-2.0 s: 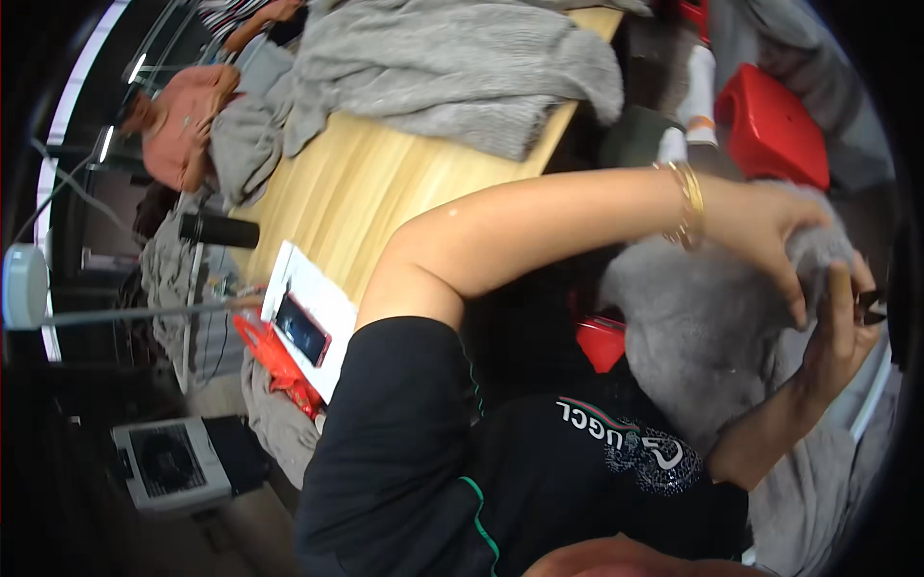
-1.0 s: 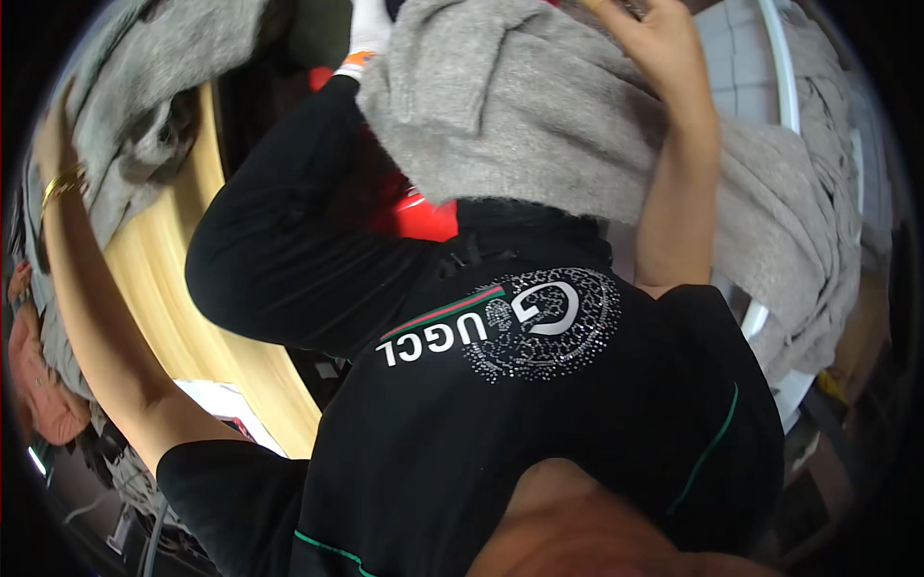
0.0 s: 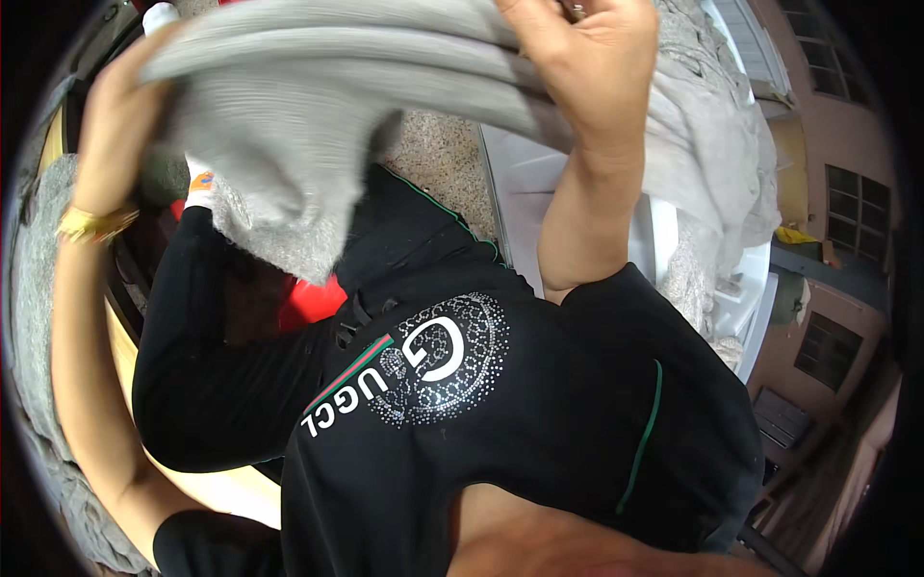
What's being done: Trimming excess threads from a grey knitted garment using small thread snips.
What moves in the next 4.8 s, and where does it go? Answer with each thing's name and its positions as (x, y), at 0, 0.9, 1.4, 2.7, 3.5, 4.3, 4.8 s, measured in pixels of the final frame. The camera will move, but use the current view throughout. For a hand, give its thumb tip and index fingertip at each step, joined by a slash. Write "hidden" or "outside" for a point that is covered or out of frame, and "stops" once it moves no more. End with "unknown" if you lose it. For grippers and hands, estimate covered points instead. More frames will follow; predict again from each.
small black thread snips: (575, 9) (313, 101) hidden (292, 100) outside (296, 34) outside
grey knitted cardigan: (354, 94) (216, 153) (238, 177) (241, 222) (281, 191) (261, 219) (290, 196)
left hand: (161, 74)/(188, 21) (146, 174)/(135, 160) (186, 151)/(187, 124) (142, 215)/(155, 201) (163, 210)/(164, 195) (229, 201)/(245, 174) (254, 176)/(266, 148)
right hand: outside (298, 118)/(307, 97) (393, 260)/(390, 252) (262, 138)/(255, 119) (582, 13)/outside (246, 99)/(252, 86) outside

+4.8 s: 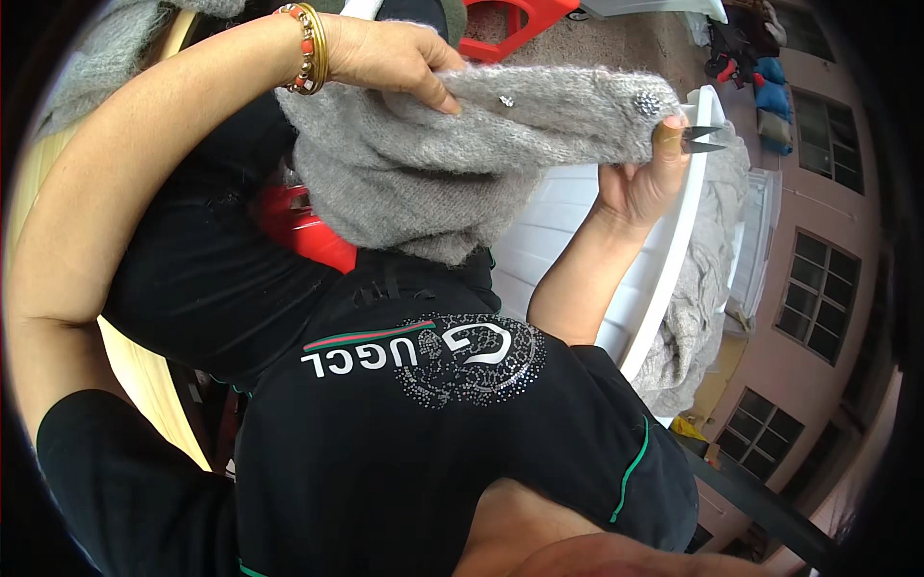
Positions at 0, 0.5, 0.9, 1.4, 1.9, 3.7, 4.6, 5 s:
small black thread snips: (699, 140) (717, 155) (675, 146) (672, 151) (667, 153) (672, 161) hidden hidden
grey knitted cardigan: (448, 151) (449, 147) (457, 107) (434, 141) (440, 148) (309, 6) hidden hidden
left hand: (451, 112)/(459, 100) (406, 79)/(411, 85) outside (413, 32)/(413, 54) (393, 57)/(397, 75) unknown
right hand: (672, 126)/(652, 95) (703, 138)/(679, 95) (671, 124)/(654, 104) (674, 137)/(653, 115) (667, 141)/(647, 120) (651, 132)/(653, 110) (680, 100)/(697, 90) (702, 245)/(735, 244)

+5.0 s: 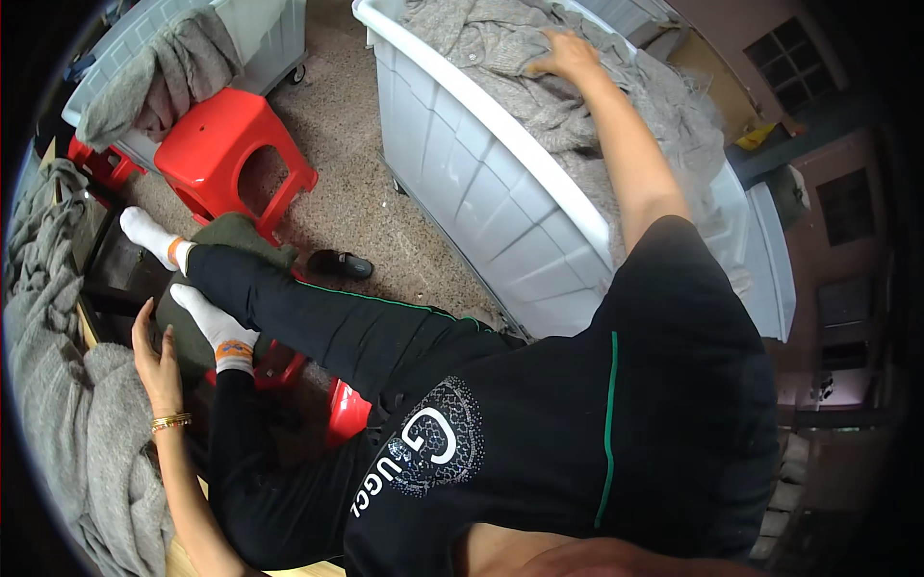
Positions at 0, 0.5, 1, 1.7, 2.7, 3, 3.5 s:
grey knitted cardigan: (520, 50) (533, 70) (503, 66) (338, 201) (485, 101) stops
grey knitted cardigan: hidden hidden hidden hidden (666, 123) (666, 123) (611, 104)
left hand: (166, 329)/(149, 300) (173, 342)/(156, 315) (173, 331)/(156, 302) (169, 337)/(152, 306) (196, 350)/(179, 317) (202, 362)/(187, 326) (191, 380)/(173, 342)
right hand: (532, 70)/(546, 28) (546, 78)/(555, 68) (565, 16)/(546, 19) (224, 447)/(210, 430) (651, 117)/(668, 139) (646, 149)/(662, 165) (624, 70)/(612, 68)

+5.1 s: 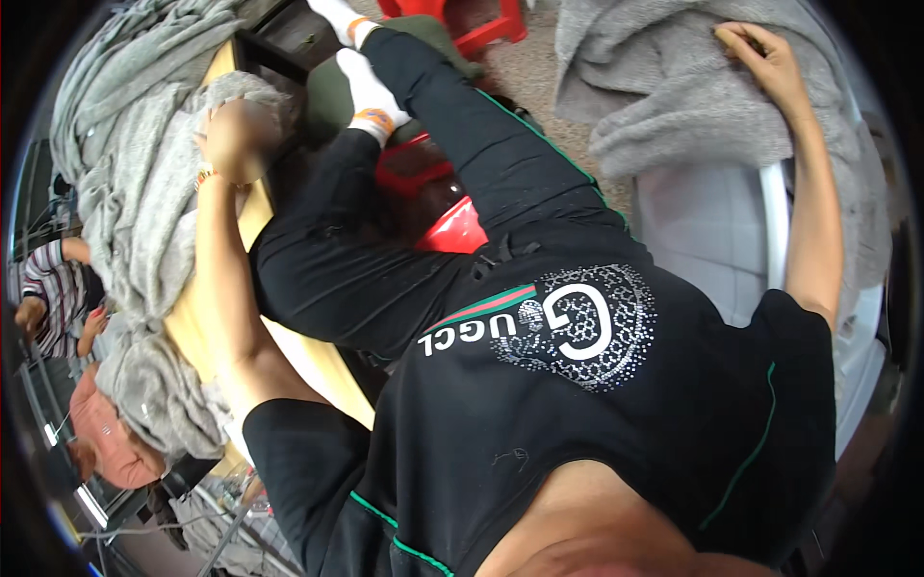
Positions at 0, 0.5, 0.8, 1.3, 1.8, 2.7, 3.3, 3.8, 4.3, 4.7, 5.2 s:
small black thread snips: (754, 45) (762, 40) (757, 34) (751, 42) (776, 44) (760, 38) hidden outside (324, 198) (474, 101) (575, 60)
grey knitted cardigan: (686, 87) (686, 87) (686, 87) (686, 87) (686, 87) (686, 87) (712, 28) (736, 29) (425, 95) (430, 140) (465, 150)
left hand: (258, 123)/(241, 92) (267, 147)/(249, 114) unknown
right hand: (727, 35)/(719, 26) (727, 24)/(725, 35) (721, 21)/(720, 32) (724, 27)/(721, 26) (749, 29)/(756, 42) (731, 23)/(736, 31) unknown

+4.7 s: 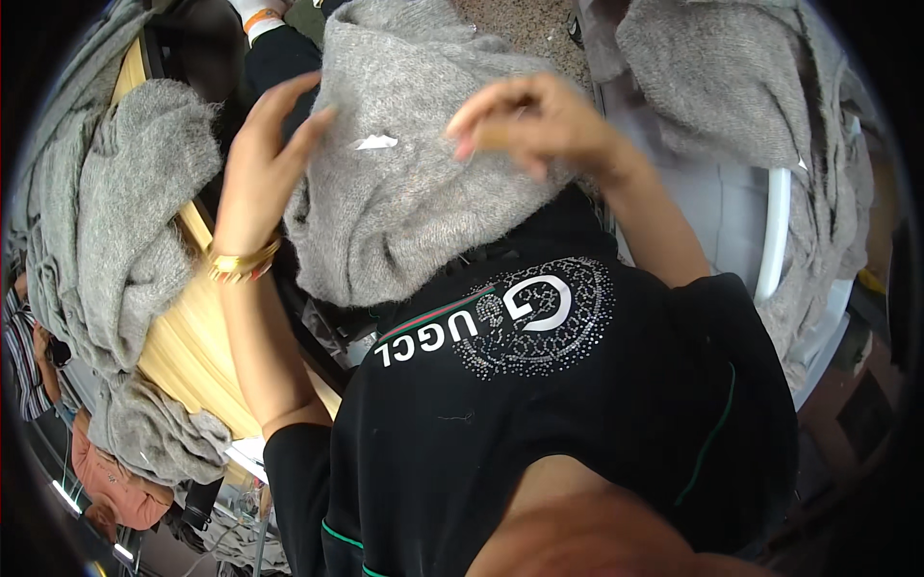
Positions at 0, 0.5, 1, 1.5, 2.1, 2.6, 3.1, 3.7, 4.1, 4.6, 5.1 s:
small black thread snips: (467, 112) (568, 32) (549, 61) (546, 36) (478, 45) (545, 22) (571, 17) (615, 18) (628, 31) (519, 59) (420, 105)
grey knitted cardigan: (411, 166) (445, 154) (459, 166) (442, 154) (411, 192) (391, 187) (431, 178) (423, 191) (432, 190) (413, 203) (392, 197)
left hand: (330, 122)/(316, 88) (379, 261)/(380, 250) (454, 47)/(451, 28) (371, 119)/(359, 103) (369, 237)/(363, 194) (337, 235)/(330, 194) (354, 233)/(339, 177) (374, 155)/(395, 128) (388, 139)/(397, 147) (371, 123)/(379, 128) (364, 125)/(372, 124)
right hand: (480, 139)/(456, 137) (539, 41)/(530, 36) (529, 62)/(540, 80) (513, 51)/(498, 30) (449, 70)/(448, 57) (523, 41)/(513, 21) (547, 56)/(521, 20) (604, 55)/(564, 14) (601, 55)/(576, 21) (471, 93)/(464, 62) (420, 117)/(398, 95)

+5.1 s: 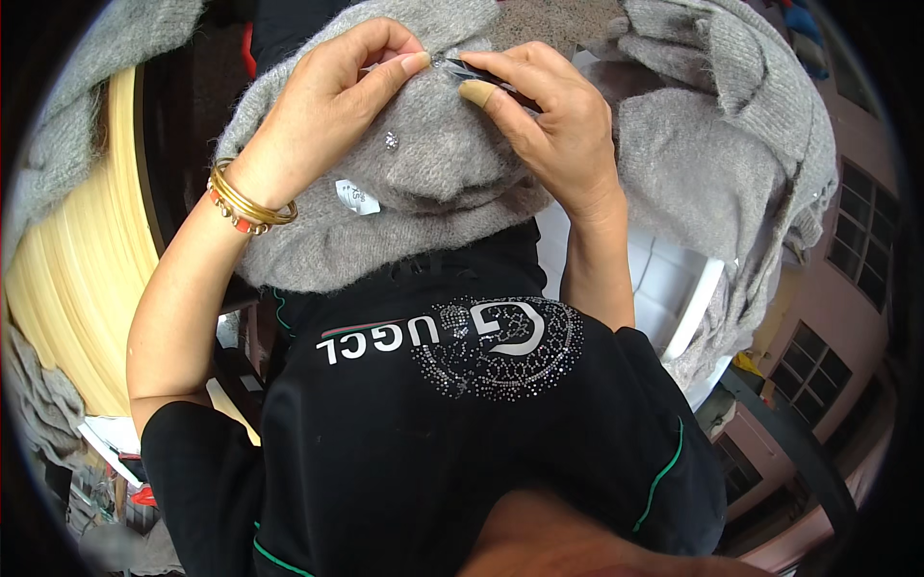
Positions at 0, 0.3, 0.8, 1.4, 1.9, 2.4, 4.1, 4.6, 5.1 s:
small black thread snips: (488, 79) (466, 77) (486, 121) (460, 193) (462, 192) (455, 194) hidden (831, 164) (755, 111)
grey knitted cardigan: (411, 159) (402, 163) (396, 171) (409, 154) (393, 159) (406, 143) (573, 145) hidden hidden
left hand: (420, 65)/(418, 69) (422, 66)/(418, 68) (415, 72)/(419, 73) (474, 86)/(454, 78) (468, 126)/(461, 99) (530, 93)/(522, 90) (571, 254)/(681, 92) unknown
right hand: (478, 91)/(473, 57) (463, 87)/(461, 58) (470, 136)/(465, 105) (451, 207)/(443, 177) (453, 208)/(448, 178) (450, 209)/(443, 184) (878, 307)/(869, 289) (827, 172)/(826, 124) (749, 79)/(723, 52)

